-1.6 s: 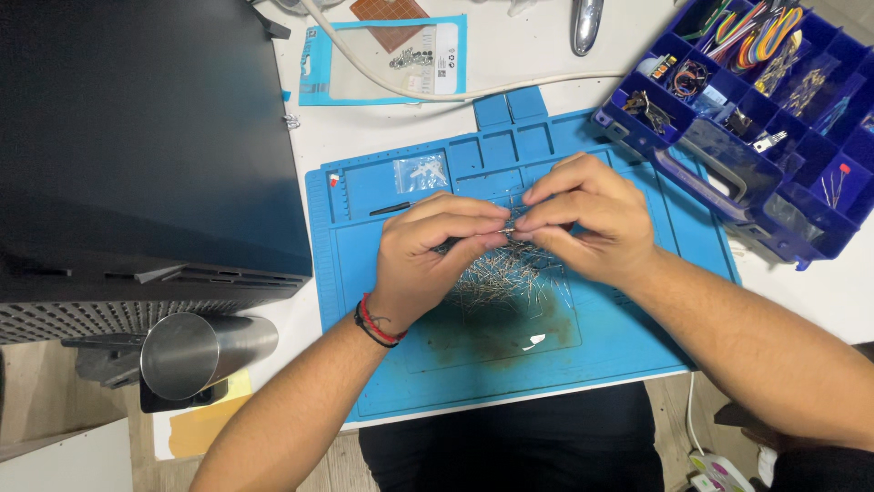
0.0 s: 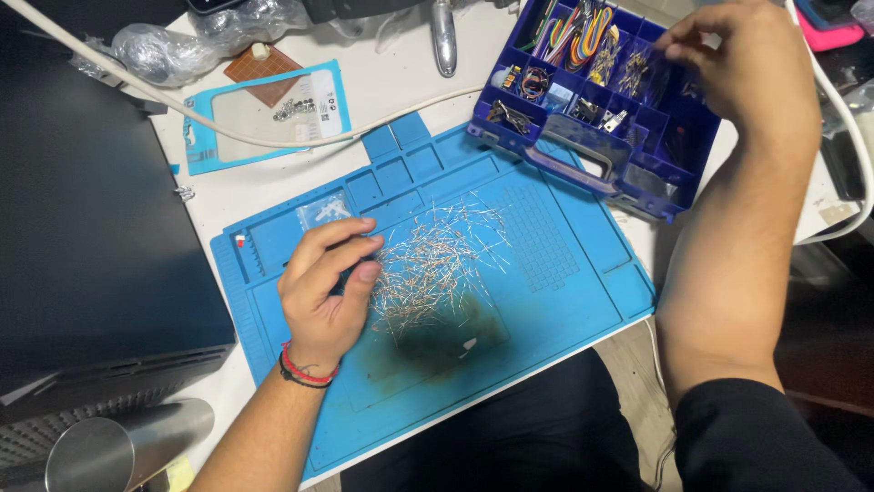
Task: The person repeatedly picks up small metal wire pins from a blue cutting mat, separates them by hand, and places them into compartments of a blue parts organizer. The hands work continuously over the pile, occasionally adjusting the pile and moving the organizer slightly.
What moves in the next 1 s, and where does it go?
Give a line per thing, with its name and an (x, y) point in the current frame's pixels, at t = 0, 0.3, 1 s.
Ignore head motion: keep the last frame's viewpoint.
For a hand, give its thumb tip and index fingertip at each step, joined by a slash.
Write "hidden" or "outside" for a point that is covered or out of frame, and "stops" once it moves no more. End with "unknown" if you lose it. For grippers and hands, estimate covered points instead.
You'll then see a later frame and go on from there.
left hand: (370, 262)/(377, 243) (396, 253)/(396, 235) (386, 262)/(400, 252)

